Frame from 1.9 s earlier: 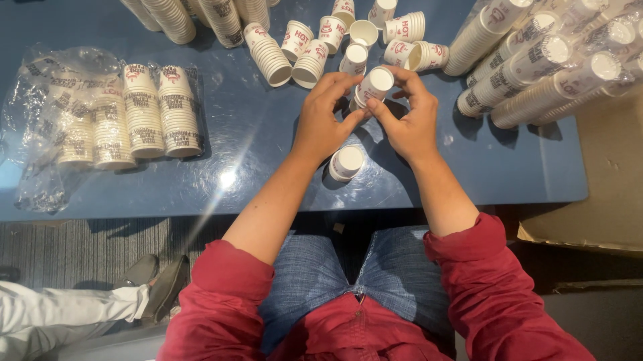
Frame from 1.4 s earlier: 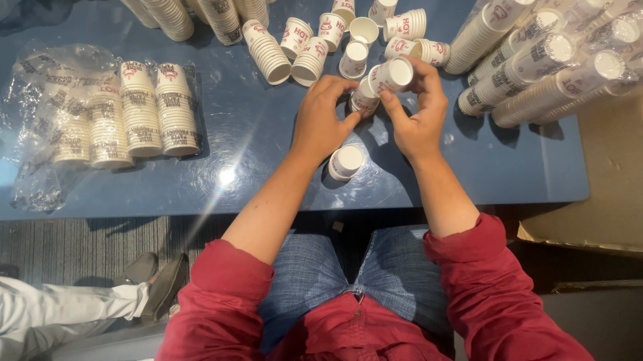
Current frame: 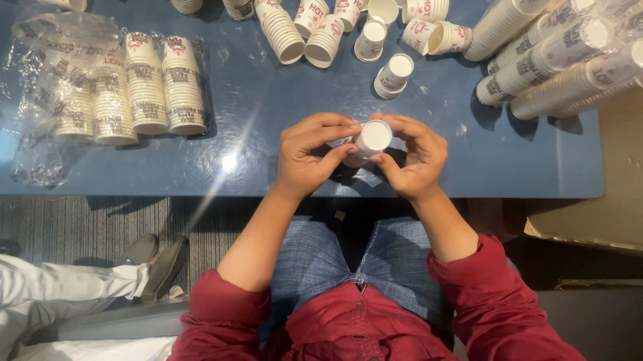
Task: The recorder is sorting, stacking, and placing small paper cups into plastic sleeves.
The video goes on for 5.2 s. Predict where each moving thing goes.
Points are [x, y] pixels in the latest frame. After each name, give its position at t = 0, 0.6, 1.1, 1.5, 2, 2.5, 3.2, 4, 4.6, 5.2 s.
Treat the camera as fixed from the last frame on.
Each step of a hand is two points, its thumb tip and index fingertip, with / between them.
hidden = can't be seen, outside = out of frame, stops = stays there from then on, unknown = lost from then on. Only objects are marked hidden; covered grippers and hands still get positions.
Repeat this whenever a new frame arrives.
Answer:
white paper cup with red print: [372, 139] [367, 144] [364, 146] [358, 138] [358, 138] [358, 138] [358, 138] [358, 138] hidden hidden
white paper cup with red print: [396, 72] [396, 72] [396, 72] [396, 72] [396, 72] [398, 61] [412, 71] [379, 105] [366, 136] [363, 144]
left hand: [355, 147]/[356, 129] [354, 152]/[359, 136] [350, 152]/[352, 144] [323, 105]/[324, 92] [383, 90]/[382, 54] [386, 92]/[380, 54] [368, 62]/[357, 53] [362, 121]/[358, 96] [352, 145]/[357, 119] [347, 150]/[355, 133]
right hand: [369, 153]/[387, 122] [371, 152]/[375, 134] [365, 157]/[372, 140] [413, 81]/[437, 46] [389, 83]/[399, 47] [388, 79]/[398, 47] [414, 82]/[430, 49] [395, 116]/[406, 103] [368, 152]/[383, 124] [361, 157]/[377, 135]

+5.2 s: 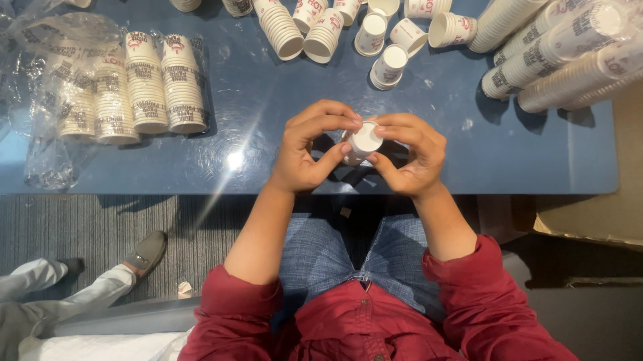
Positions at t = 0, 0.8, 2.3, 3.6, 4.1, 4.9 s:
white paper cup with red print: [390, 65] [390, 65] [389, 50] [377, 90] [369, 94] [369, 98]
left hand: [349, 146]/[356, 128] [333, 134]/[343, 111] [383, 76]/[376, 40] [366, 119]/[359, 83] [352, 111]/[350, 88] [354, 112]/[349, 89]
right hand: [363, 153]/[379, 130] [382, 136]/[388, 109] [386, 62]/[402, 37] [375, 106]/[404, 69] [379, 106]/[406, 94] [382, 113]/[386, 73]

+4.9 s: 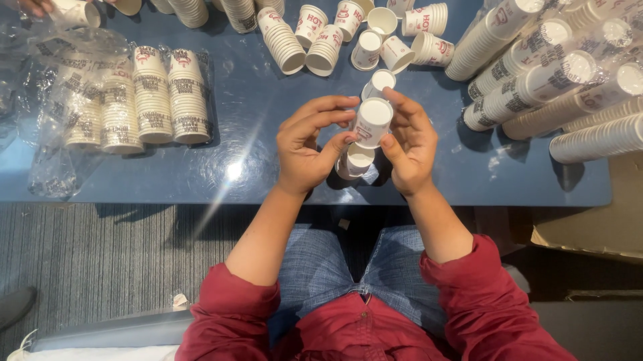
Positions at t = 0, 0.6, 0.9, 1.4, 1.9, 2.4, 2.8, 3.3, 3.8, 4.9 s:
white paper cup with red print: [372, 122] [369, 153] [366, 156] [364, 157] [363, 150] stops
white paper cup with red print: [380, 83] [380, 83] [380, 83] [380, 83] [380, 83] [389, 84] [419, 70] [416, 71] [415, 180] [397, 93]
white paper cup with red print: hidden hidden hidden hidden hidden hidden [401, 88] [393, 153] [393, 153] [345, 79]
left hand: [358, 136]/[353, 115] [361, 172]/[357, 146] [357, 170]/[355, 149] [355, 172]/[353, 151] [363, 114]/[362, 81] [380, 116]/[371, 76] [373, 111]/[360, 92] [375, 104]/[368, 95] [373, 92]/[367, 100] [356, 96]/[332, 78]
right hand: [384, 137]/[388, 99] [379, 160]/[380, 144] [371, 163]/[378, 149] [376, 166]/[374, 157] [386, 95]/[396, 63] [383, 96]/[395, 66] [418, 80]/[429, 55] [406, 82]/[429, 56] [409, 180]/[401, 163] [411, 91]/[407, 72]

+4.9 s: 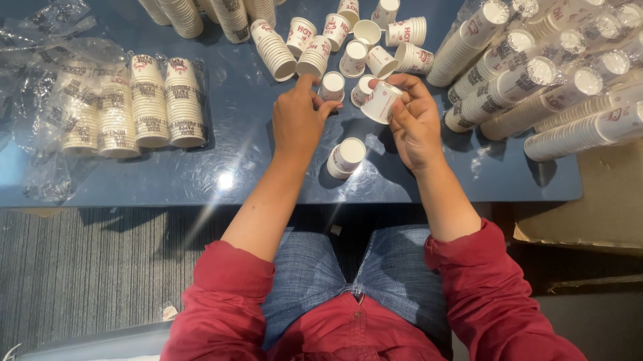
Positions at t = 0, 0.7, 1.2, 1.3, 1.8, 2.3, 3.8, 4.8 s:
white paper cup with red print: [382, 101] [368, 125] [363, 119] [365, 119] [366, 144] [357, 154] stops
white paper cup with red print: [364, 91] [364, 91] [364, 91] [364, 91] [364, 91] [364, 91] [366, 94] [365, 130]
left hand: [342, 104]/[318, 86] [348, 145]/[350, 126] [344, 144]/[340, 132] [346, 148]/[342, 135] [349, 159]/[343, 134] [348, 166]/[350, 147] [333, 106]/[333, 85] [351, 150]/[355, 117]
right hand: [396, 99]/[391, 80] [378, 136]/[384, 110] [381, 129]/[393, 109] [379, 132]/[392, 107] [368, 161]/[391, 127] [356, 170]/[369, 143] [361, 106]/[373, 81] [377, 144]/[385, 112]

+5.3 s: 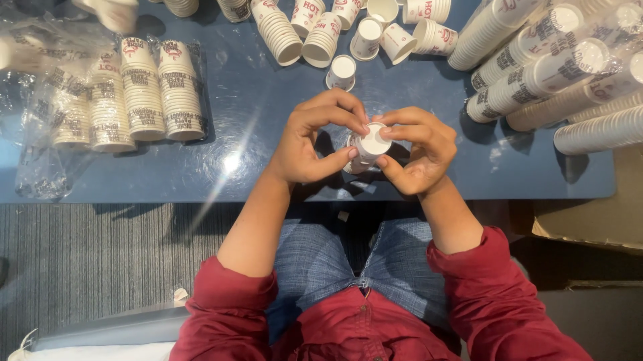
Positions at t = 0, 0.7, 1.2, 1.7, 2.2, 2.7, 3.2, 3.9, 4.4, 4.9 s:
white paper cup with red print: [342, 72] [342, 72] [342, 72] [351, 72] [364, 77] [367, 91] [371, 120] [373, 138] [368, 145] [365, 143]
left hand: [352, 150]/[362, 135] [351, 157]/[354, 139] [327, 88]/[314, 57] [336, 96]/[338, 65] [349, 96]/[341, 74] [355, 114]/[351, 83] [358, 142]/[360, 105] [359, 151]/[367, 133] [359, 161]/[358, 146] [356, 158]/[354, 145]
right hand: [374, 155]/[386, 132] [373, 160]/[379, 138] [379, 95]/[382, 65] [352, 90]/[358, 54] [373, 91]/[381, 51] [387, 104]/[396, 71] [382, 146]/[401, 99] [379, 152]/[390, 128] [378, 153]/[385, 138] [380, 153]/[379, 135]

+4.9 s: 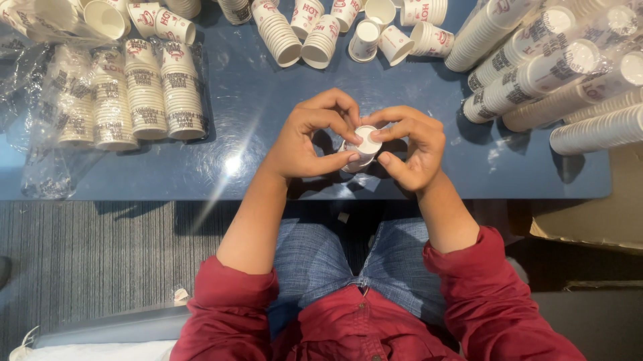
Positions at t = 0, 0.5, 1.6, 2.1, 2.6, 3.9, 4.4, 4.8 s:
white paper cup with red print: [396, 44] [396, 44] [382, 96] [375, 123] [375, 133] [359, 131] stops
short stack of paper cups: [432, 40] [432, 40] [432, 40] [432, 40] [432, 40] [432, 40] [412, 45] [391, 55]
left hand: [356, 158]/[354, 145] [341, 101]/[340, 72] [339, 165]/[367, 108] [362, 132]/[351, 115] [360, 139]/[369, 121] [348, 135]/[334, 92] [330, 101]/[325, 76] [310, 80]/[314, 75]
right hand: [380, 153]/[379, 136] [387, 67]/[396, 32] [392, 118]/[395, 89] [386, 141]/[399, 103] [375, 152]/[387, 126] [401, 92]/[417, 56] [409, 66]/[421, 29] [385, 74]/[400, 44]

